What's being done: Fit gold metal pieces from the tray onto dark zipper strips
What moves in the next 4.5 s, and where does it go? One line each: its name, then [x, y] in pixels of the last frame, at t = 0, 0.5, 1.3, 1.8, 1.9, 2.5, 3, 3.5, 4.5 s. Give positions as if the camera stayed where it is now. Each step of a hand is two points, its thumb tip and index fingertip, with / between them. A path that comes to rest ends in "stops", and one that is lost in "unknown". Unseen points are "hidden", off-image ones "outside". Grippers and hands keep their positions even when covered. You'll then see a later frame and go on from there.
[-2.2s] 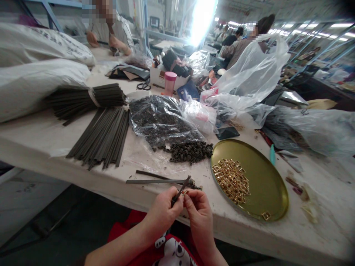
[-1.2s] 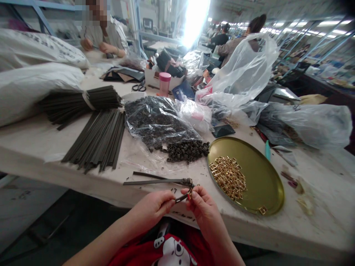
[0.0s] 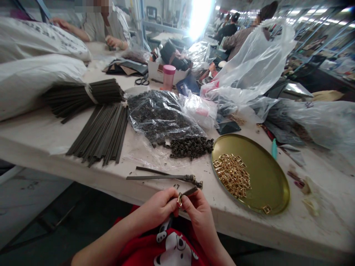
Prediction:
dark zipper strip: [175, 200] [171, 199] [175, 203] [176, 202] [176, 201] [177, 199] [178, 202] [181, 195] [174, 181]
left hand: [181, 200]/[179, 210] [178, 199]/[174, 209] [178, 205]/[174, 212] [178, 204]/[178, 211] [179, 204]/[178, 211] [179, 201]/[178, 210] [180, 207]/[188, 187] [181, 194]/[182, 201] [173, 179]/[173, 187]
right hand: [183, 197]/[183, 196] [193, 200]/[185, 201] [183, 206]/[186, 205] [184, 203]/[182, 204] [186, 203]/[180, 201] [190, 202]/[186, 191] [186, 200]/[185, 190] [184, 187]/[182, 182] [182, 168]/[184, 171]

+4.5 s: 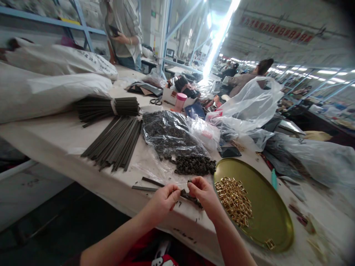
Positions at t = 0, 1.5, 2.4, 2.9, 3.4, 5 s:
dark zipper strip: [182, 194] [179, 217] [181, 231] [182, 229] [181, 231] [178, 230]
gold metal buckle: hidden [185, 211] [194, 224] [192, 224] hidden [199, 233]
small dark loop: [190, 182] [183, 214] [184, 229] [187, 228] [187, 229] [184, 230]
left hand: [181, 192]/[180, 200] [180, 223]/[185, 196] [181, 224]/[187, 214] [183, 236]/[192, 216] [183, 237]/[190, 216] [183, 235]/[184, 228]
right hand: [188, 183]/[190, 187] [184, 211]/[177, 204] [189, 221]/[187, 228] [192, 218]/[191, 228] [191, 219]/[189, 231] [190, 223]/[189, 230]

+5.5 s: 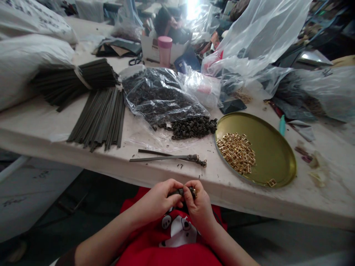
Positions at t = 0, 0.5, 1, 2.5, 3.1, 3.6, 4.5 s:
dark zipper strip: [176, 193] [181, 193] [182, 194] [169, 156] [164, 151] stops
gold metal buckle: [194, 192] [196, 190] hidden hidden [196, 154] stops
dark zipper strip: hidden hidden hidden hidden [182, 177] [186, 172] [139, 145]
left hand: [181, 198]/[187, 194] [182, 194]/[181, 194] [182, 196]/[180, 207] [115, 120]/[110, 117] [168, 195]/[171, 193] [189, 171]/[189, 172] [98, 108]/[96, 109]
right hand: [185, 188]/[186, 190] [190, 187]/[185, 191] [190, 192]/[183, 189] [194, 160]/[198, 150] [209, 153]/[208, 163] [192, 158]/[195, 173] [196, 174]/[196, 180]

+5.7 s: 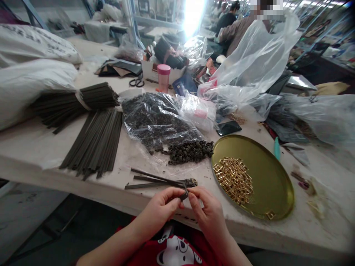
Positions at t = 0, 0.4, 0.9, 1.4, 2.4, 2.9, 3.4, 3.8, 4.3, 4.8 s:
dark zipper strip: [182, 196] [182, 202] [178, 203] [181, 202] [182, 191] [179, 196] [177, 200] [175, 202] [184, 200] [188, 209]
small dark loop: hidden hidden hidden hidden hidden hidden [193, 195] [188, 203] [196, 195] [194, 203]
left hand: [183, 201]/[188, 198] [184, 205]/[188, 203] [180, 208]/[184, 203] [179, 204]/[186, 206] [180, 194]/[182, 203] [179, 199]/[180, 208] [192, 203]/[189, 207] [187, 209]/[186, 212] [192, 205]/[186, 220] [193, 219]/[185, 237]
right hand: [189, 196]/[186, 196] [189, 197]/[184, 203] [195, 198]/[188, 202] [192, 192]/[192, 191] [207, 168]/[204, 168] [197, 164]/[196, 167] [198, 198]/[196, 201] [189, 211]/[190, 214] [201, 195]/[197, 200] [195, 206]/[195, 201]

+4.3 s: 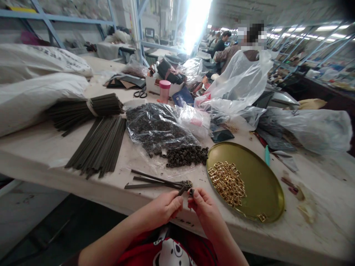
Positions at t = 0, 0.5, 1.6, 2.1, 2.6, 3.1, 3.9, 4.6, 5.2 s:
dark zipper strip: [179, 194] [183, 203] [180, 227] [188, 205] [183, 188] [184, 199] [177, 195] [181, 193] [180, 189]
gold metal buckle: hidden hidden hidden hidden hidden hidden [189, 198] [187, 187] [191, 192]
left hand: [186, 198]/[181, 212] [187, 211]/[179, 227] [183, 242]/[175, 254] [188, 206]/[188, 210] [187, 190]/[183, 199] [189, 204]/[183, 210] [185, 200]/[183, 203] [183, 194]/[182, 198] [181, 193]/[180, 202]
right hand: [195, 191]/[192, 197] [189, 201]/[190, 197] [183, 227]/[181, 223] [181, 208]/[179, 206] [211, 167]/[214, 169] [211, 172]/[214, 172] [183, 201]/[188, 205] [186, 192]/[186, 194] [193, 191]/[188, 184]

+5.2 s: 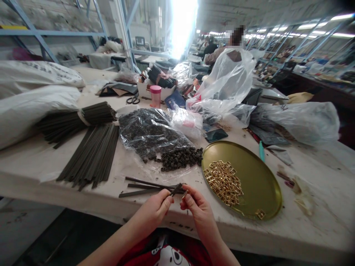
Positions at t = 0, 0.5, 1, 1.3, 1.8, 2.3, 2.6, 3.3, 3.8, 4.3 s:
dark zipper strip: [172, 194] [174, 204] [172, 207] [172, 209] [172, 209] [171, 209] [172, 209] [172, 210] [176, 211] [170, 216]
gold metal buckle: [184, 196] [179, 203] [177, 208] [177, 209] [176, 210] [177, 210] [179, 210] [179, 210] [176, 214] [177, 219]
left hand: [174, 198]/[174, 207] [174, 208]/[176, 217] [181, 209]/[180, 214] [179, 213]/[179, 216] [178, 211]/[179, 217] [178, 210]/[177, 217] [180, 212]/[177, 218] [179, 211]/[177, 218] [177, 213]/[176, 222] [175, 218]/[173, 226]
right hand: [186, 195]/[182, 187] [180, 203]/[176, 194] [179, 203]/[179, 205] [179, 202]/[178, 203] [178, 204]/[176, 200] [179, 203]/[178, 204] [183, 202]/[181, 205] [182, 202]/[183, 205] [188, 205]/[180, 206] [179, 225]/[179, 223]

